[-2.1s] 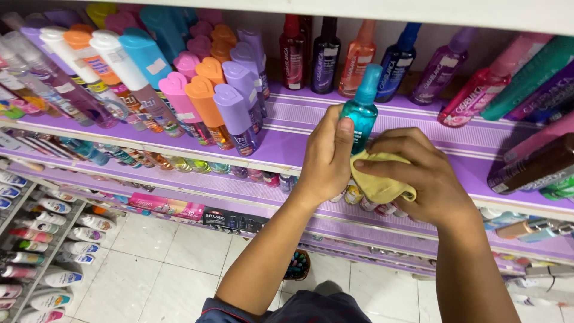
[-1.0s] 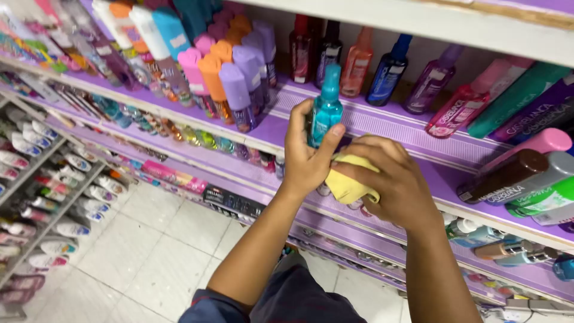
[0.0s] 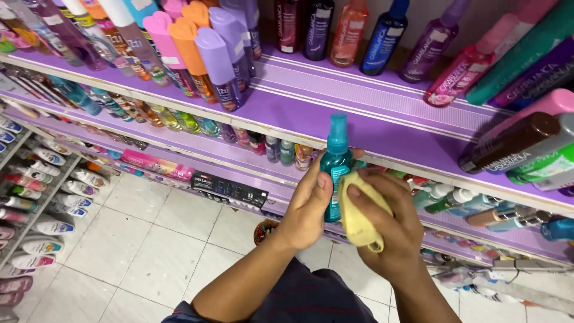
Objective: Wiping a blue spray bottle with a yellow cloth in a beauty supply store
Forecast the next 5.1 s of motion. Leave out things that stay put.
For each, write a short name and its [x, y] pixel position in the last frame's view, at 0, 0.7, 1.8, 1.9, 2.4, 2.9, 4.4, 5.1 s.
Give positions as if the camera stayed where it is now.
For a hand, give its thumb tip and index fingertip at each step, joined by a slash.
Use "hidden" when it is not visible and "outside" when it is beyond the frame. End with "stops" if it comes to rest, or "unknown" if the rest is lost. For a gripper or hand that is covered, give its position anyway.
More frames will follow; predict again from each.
teal blue spray bottle: [335, 168] [306, 148] [354, 151] [366, 152] [370, 162] [360, 151] [334, 169] [304, 194]
folded yellow cloth: [361, 212] [362, 211] [403, 220] [397, 215] [404, 192] [377, 218] [380, 175] [377, 192]
left hand: [326, 176]/[355, 151] [300, 154]/[319, 121] [351, 175]/[359, 140] [348, 172]/[367, 140] [357, 181]/[375, 147] [346, 175]/[359, 138] [359, 205]/[341, 158] [324, 209]/[311, 172]
right hand: [347, 213]/[350, 188] [347, 221]/[357, 190] [394, 227]/[408, 198] [384, 226]/[398, 194] [393, 186]/[420, 170] [364, 216]/[383, 199] [404, 189]/[399, 145] [363, 205]/[386, 159]

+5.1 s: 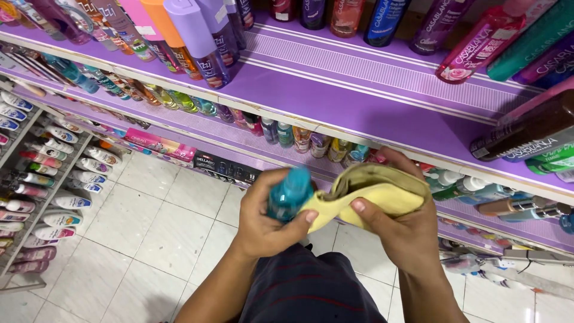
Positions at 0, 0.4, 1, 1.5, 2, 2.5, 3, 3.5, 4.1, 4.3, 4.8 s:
teal blue spray bottle: [289, 195] [308, 203] [319, 181] [341, 175] [351, 179] [325, 166] [335, 182] [323, 174] [318, 173] [311, 168] [301, 163]
folded yellow cloth: [370, 195] [370, 199] [387, 203] [366, 224] [386, 208] [350, 242] [383, 216] [350, 236] [355, 220] [342, 227] [338, 216]
left hand: [311, 211]/[297, 172] [332, 225]/[325, 191] [307, 200]/[329, 174] [326, 195]/[346, 163] [335, 196]/[356, 165] [311, 182]/[327, 153] [316, 187]/[341, 172] [305, 186]/[326, 172] [295, 191]/[333, 166] [287, 186]/[311, 154] [275, 176]/[304, 150]
right hand: [354, 207]/[382, 157] [359, 196]/[379, 178] [372, 210]/[382, 179] [350, 221]/[365, 199] [369, 201]/[388, 184] [333, 244]/[343, 211] [361, 213]/[381, 189] [330, 239]/[337, 206] [337, 221]/[347, 191] [321, 226]/[332, 197] [319, 218]/[327, 189]

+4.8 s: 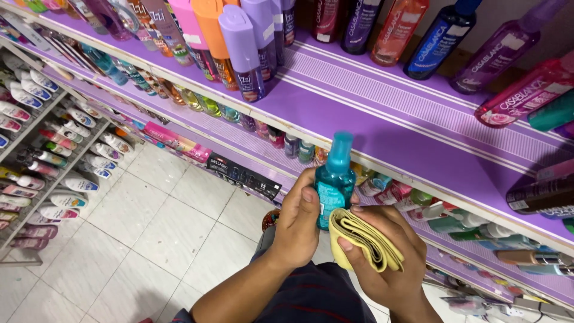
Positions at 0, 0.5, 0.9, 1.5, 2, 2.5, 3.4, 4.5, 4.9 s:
teal blue spray bottle: [335, 182] [341, 192] [342, 175] [367, 184] [370, 194] [364, 200] [330, 179] [336, 174] [372, 202]
folded yellow cloth: [363, 240] [390, 220] [375, 241] [386, 259] [394, 250] [396, 255] [379, 257] [391, 284] [400, 273]
left hand: [308, 192]/[337, 169] [327, 202]/[349, 187] [322, 183]/[352, 168] [344, 183]/[365, 173] [349, 206]/[380, 194] [337, 209]/[367, 188] [325, 196]/[351, 169] [322, 184]/[355, 168] [349, 209]/[374, 195]
right hand: [343, 239]/[355, 211] [374, 220]/[386, 189] [357, 241]/[368, 214] [361, 244]/[382, 215] [364, 237]/[384, 215] [370, 237]/[392, 219] [354, 243]/[369, 223] [357, 274]/[373, 252] [371, 260]/[391, 240]

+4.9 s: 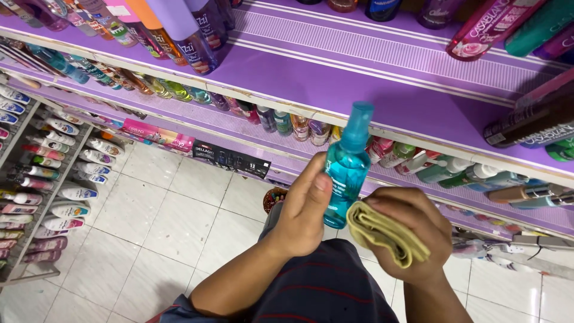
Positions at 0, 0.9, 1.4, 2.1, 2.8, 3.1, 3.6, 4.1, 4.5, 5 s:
teal blue spray bottle: [346, 166] [347, 188] [347, 188] [321, 167] [328, 171] [314, 161] [320, 168] [315, 160] [312, 174] [293, 178]
folded yellow cloth: [386, 233] [390, 216] [383, 218] [356, 251] [371, 213] [342, 238] [360, 217] [352, 221] [363, 202] [338, 214]
left hand: [322, 177]/[349, 159] [334, 200]/[354, 175] [334, 203]/[355, 178] [307, 185]/[319, 146] [307, 184]/[339, 161] [287, 176]/[327, 151] [303, 187]/[332, 153] [298, 176]/[318, 152] [297, 189]/[319, 170] [268, 180]/[285, 161]
right hand: [355, 225]/[373, 202] [365, 198]/[381, 180] [368, 193]/[387, 190] [330, 243]/[337, 223] [344, 202]/[366, 182] [325, 225]/[338, 202] [335, 206]/[353, 182] [329, 214]/[344, 191] [339, 196]/[349, 177] [321, 212]/[326, 188]

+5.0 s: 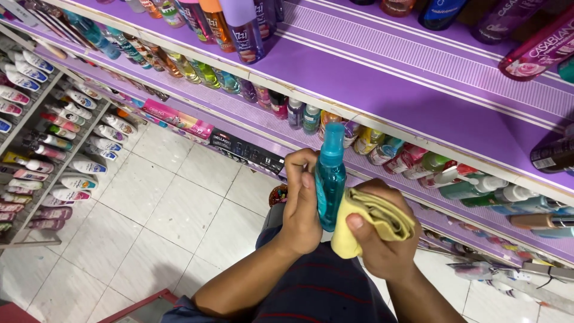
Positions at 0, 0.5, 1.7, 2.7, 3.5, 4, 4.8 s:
teal blue spray bottle: [329, 178] [331, 176] [245, 161] [298, 189] [257, 185] [253, 183] [227, 159]
folded yellow cloth: [370, 220] [358, 219] [280, 230] [340, 202] [277, 218] [280, 227] [298, 208]
left hand: [305, 176]/[321, 160] [316, 194]/[337, 173] [212, 166]/[261, 147] [279, 197]/[303, 176] [237, 189]/[268, 174] [232, 175]/[258, 190] [214, 172]/[230, 124]
right hand: [351, 215]/[359, 192] [331, 216]/[348, 195] [265, 224]/[276, 200] [312, 203]/[322, 194] [256, 225]/[261, 219] [256, 225]/[265, 216] [286, 211]/[303, 186]

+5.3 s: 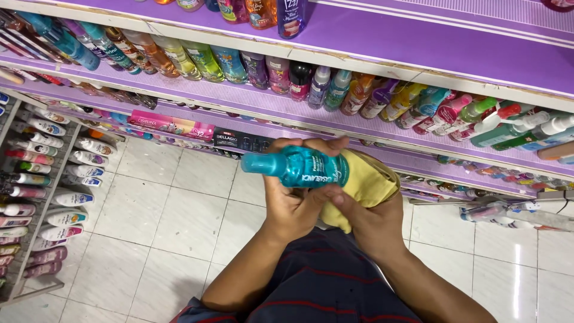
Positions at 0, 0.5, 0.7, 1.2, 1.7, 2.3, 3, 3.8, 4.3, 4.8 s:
teal blue spray bottle: [299, 168] [284, 170] [285, 168] [328, 161] [326, 166] [327, 161] [338, 157] [350, 155] [343, 156] [341, 157]
folded yellow cloth: [363, 186] [371, 199] [372, 209] [365, 206] [364, 207] [364, 207] [374, 197] [377, 192] [364, 206] [378, 197]
left hand: [343, 190]/[300, 143] [335, 195]/[288, 144] [333, 202]/[284, 139] [315, 178]/[326, 137] [317, 184]/[322, 143] [322, 183]/[323, 141] [330, 178]/[334, 133] [337, 179]/[342, 139] [327, 175]/[332, 132] [324, 177]/[330, 136]
right hand: [333, 195]/[347, 175] [339, 194]/[344, 192] [339, 213]/[346, 195] [345, 209]/[358, 182] [346, 204]/[356, 185] [341, 204]/[357, 183] [354, 192]/[369, 182] [360, 182]/[376, 173] [348, 196]/[360, 188] [360, 191]/[377, 182]

